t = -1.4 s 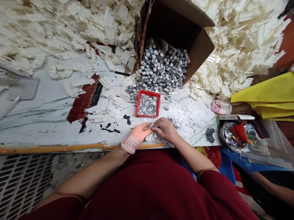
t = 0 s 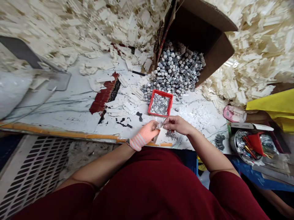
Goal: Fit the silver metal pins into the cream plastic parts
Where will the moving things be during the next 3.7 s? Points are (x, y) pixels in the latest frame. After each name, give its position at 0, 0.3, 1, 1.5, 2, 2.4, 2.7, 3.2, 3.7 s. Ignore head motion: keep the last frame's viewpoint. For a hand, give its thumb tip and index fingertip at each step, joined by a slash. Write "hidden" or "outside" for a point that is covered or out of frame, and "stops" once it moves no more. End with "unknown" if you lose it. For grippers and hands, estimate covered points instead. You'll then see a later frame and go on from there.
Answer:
cream plastic housing: (157, 131) (156, 132) (152, 127) (158, 127) (155, 123) (156, 123) (156, 126) hidden hidden
cream plastic cover: (161, 133) (161, 131) (156, 128) (160, 126) (157, 123) (158, 125) (158, 128) hidden hidden
left hand: (160, 130)/(159, 127) (159, 129)/(159, 130) (154, 116)/(159, 121) (162, 130)/(162, 123) (157, 123)/(155, 115) (156, 124)/(157, 117) (155, 128)/(157, 120) (116, 115)/(113, 113) (125, 124)/(118, 127)
right hand: (163, 128)/(164, 126) (162, 127)/(164, 126) (155, 138)/(155, 123) (159, 126)/(164, 129) (154, 131)/(162, 131) (152, 134)/(157, 124) (149, 138)/(155, 130) (184, 115)/(184, 115) (177, 119)/(173, 117)

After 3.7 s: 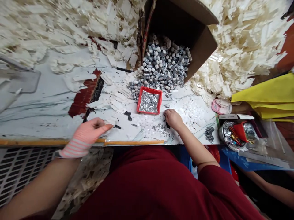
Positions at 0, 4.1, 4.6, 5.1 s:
cream plastic housing: hidden (144, 132) (149, 132) (149, 134)
left hand: (111, 125)/(104, 129) (149, 127)/(147, 127) (152, 127)/(149, 126) (152, 130)/(147, 129)
right hand: (168, 115)/(164, 114) (161, 116)/(159, 116) (154, 123)/(153, 124) (153, 127)/(153, 129)

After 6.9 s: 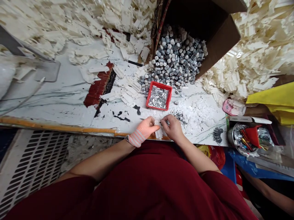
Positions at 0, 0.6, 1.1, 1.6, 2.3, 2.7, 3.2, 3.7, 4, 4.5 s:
small grey cylinder: (176, 103) (176, 103) (176, 103) (176, 103) (176, 103) (176, 103) (176, 103) (176, 103) (176, 102) (165, 117)
left hand: (160, 127)/(156, 125) (157, 125)/(153, 124) (160, 127)/(155, 125) (162, 127)/(157, 126) (163, 127)/(158, 126) (163, 126)/(159, 125) (164, 126)/(159, 124) (163, 125)/(159, 124) (163, 125)/(159, 123) (164, 117)/(158, 115)
right hand: (162, 120)/(163, 123) (165, 120)/(165, 121) (162, 123)/(162, 124) (170, 123)/(169, 124) (181, 120)/(179, 120) (167, 120)/(167, 122) (165, 120)/(165, 122) (164, 120)/(164, 122) (173, 106)/(173, 105) (164, 119)/(164, 117)

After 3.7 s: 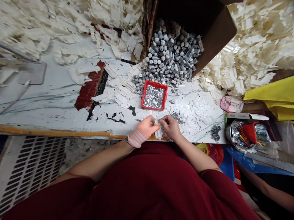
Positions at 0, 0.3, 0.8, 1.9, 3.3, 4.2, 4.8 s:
small grey cylinder: (173, 101) (172, 101) (161, 118) hidden hidden hidden hidden
left hand: (159, 126)/(155, 125) (159, 125)/(155, 124) (160, 118)/(153, 116) (159, 122)/(157, 119) (160, 122)/(162, 120) (160, 122)/(162, 122) (157, 126)/(157, 124)
right hand: (160, 120)/(161, 123) (170, 106)/(170, 104) (160, 120)/(160, 117) (194, 102)/(194, 102) (159, 118)/(158, 118) (162, 119)/(162, 119) (169, 114)/(169, 111)

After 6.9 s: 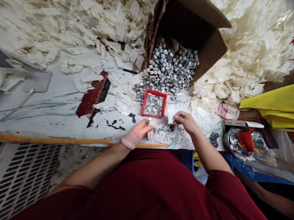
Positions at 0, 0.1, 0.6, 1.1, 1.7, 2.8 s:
cream plastic cover: (170, 116) (163, 125) (155, 132) (156, 129) (152, 127) (148, 129)
left hand: (153, 126)/(153, 125) (154, 126)/(152, 124) (155, 130)/(153, 125) (157, 134)/(156, 126) (154, 133)/(150, 122) (150, 133)/(147, 124)
right hand: (175, 115)/(175, 117) (167, 125)/(168, 126) (156, 133)/(160, 133) (155, 129)/(160, 130) (150, 133)/(158, 131) (144, 136)/(148, 129)

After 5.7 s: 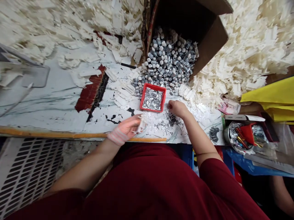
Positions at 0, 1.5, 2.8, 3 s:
cream plastic housing: (142, 124) hidden (152, 127) (153, 127)
right hand: (171, 109)/(169, 108) (170, 111)/(170, 113) (162, 116)/(161, 117) (156, 119)/(157, 120)

